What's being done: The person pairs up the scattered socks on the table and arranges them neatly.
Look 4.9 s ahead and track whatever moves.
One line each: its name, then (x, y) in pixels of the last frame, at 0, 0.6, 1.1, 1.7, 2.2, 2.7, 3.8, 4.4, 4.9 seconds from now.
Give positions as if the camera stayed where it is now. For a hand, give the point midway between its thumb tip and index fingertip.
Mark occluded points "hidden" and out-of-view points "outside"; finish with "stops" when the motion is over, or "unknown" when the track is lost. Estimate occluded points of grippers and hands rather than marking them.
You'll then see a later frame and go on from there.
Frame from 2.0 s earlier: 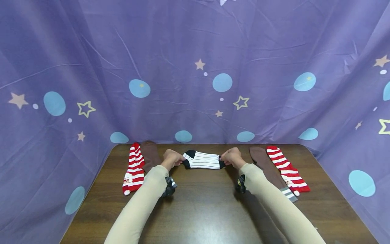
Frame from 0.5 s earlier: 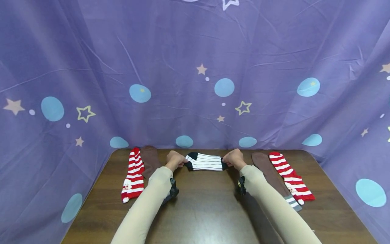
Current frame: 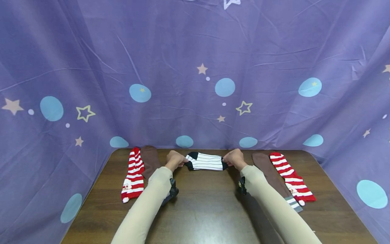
brown sock with gray striped cuff: (271, 174) (271, 174) (271, 174) (271, 174) (271, 174) (271, 174) (271, 174) (271, 174) (279, 183)
left hand: (182, 161) (182, 161) (182, 162) (182, 162) (182, 159) (188, 152) (236, 172) (252, 178) (255, 178)
right hand: (219, 161) (219, 160) (220, 160) (222, 161) (228, 159) (238, 158) (252, 154) (253, 161) (252, 160)

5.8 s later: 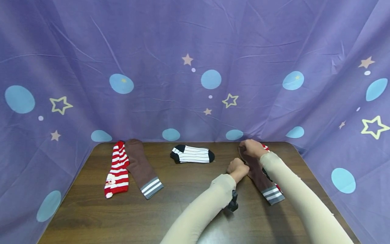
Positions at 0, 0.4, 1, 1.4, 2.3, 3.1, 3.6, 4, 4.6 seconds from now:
brown sock with gray striped cuff: (257, 173) (258, 174) (254, 176) (246, 180) (243, 181) (232, 169) (225, 161) (215, 164) (204, 172)
left hand: (241, 169) (241, 169) (238, 167) (232, 165) (233, 163) (231, 157) (220, 150) (207, 145) (192, 145)
right hand: (237, 150) (240, 153) (239, 152) (237, 150) (243, 138) (244, 125) (247, 126) (243, 129) (234, 132)

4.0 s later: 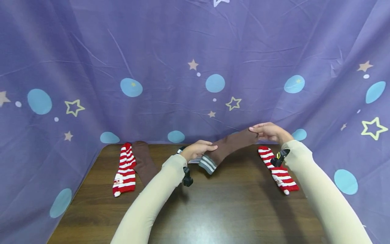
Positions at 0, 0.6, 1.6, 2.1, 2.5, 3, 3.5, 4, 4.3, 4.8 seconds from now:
brown sock with gray striped cuff: (226, 145) (215, 144) (215, 145) (212, 146) (209, 146) (207, 150) (205, 154) (205, 163) (204, 166) (205, 168)
left hand: (212, 146) (197, 146) (193, 154) (186, 152) (180, 147) (176, 151) (174, 154) (174, 160) (174, 164) (174, 171)
right hand: (246, 130) (238, 133) (236, 131) (236, 134) (233, 139) (231, 144) (230, 149) (230, 155) (229, 159) (230, 165)

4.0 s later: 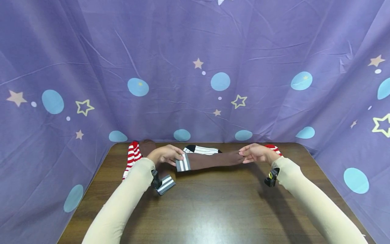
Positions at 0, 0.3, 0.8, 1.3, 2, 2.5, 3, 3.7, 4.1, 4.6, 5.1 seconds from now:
brown sock with gray striped cuff: (210, 161) (210, 164) (211, 166) (211, 168) (210, 172) (209, 171) stops
left hand: (180, 158) (180, 162) (181, 168) (182, 169) (179, 171) (180, 168) (179, 164) (178, 168) stops
right hand: (236, 154) (235, 157) (235, 164) (235, 167) (235, 174) (232, 171) (231, 166) (234, 169) stops

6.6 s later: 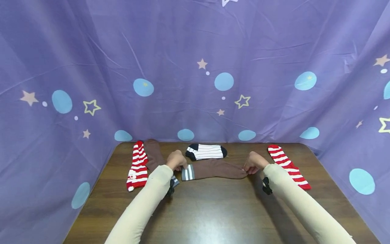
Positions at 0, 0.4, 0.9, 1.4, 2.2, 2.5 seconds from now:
left hand: (180, 167) (180, 167) (180, 165) (179, 166) (169, 160) (163, 153)
right hand: (240, 171) (239, 172) (242, 170) (240, 171) (236, 162) (228, 157)

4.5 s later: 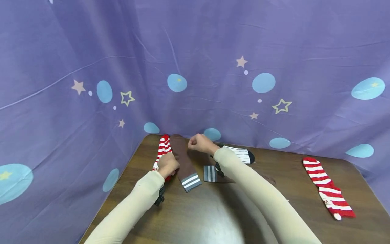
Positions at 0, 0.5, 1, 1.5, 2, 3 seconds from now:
brown sock with gray striped cuff: (184, 163) (185, 165) (186, 165) (186, 165) (183, 162) (189, 139)
left hand: (171, 167) (170, 166) (172, 168) (175, 168) (172, 163) (178, 137)
right hand: (185, 148) (169, 151) (177, 153) (180, 150) (185, 148) (192, 133)

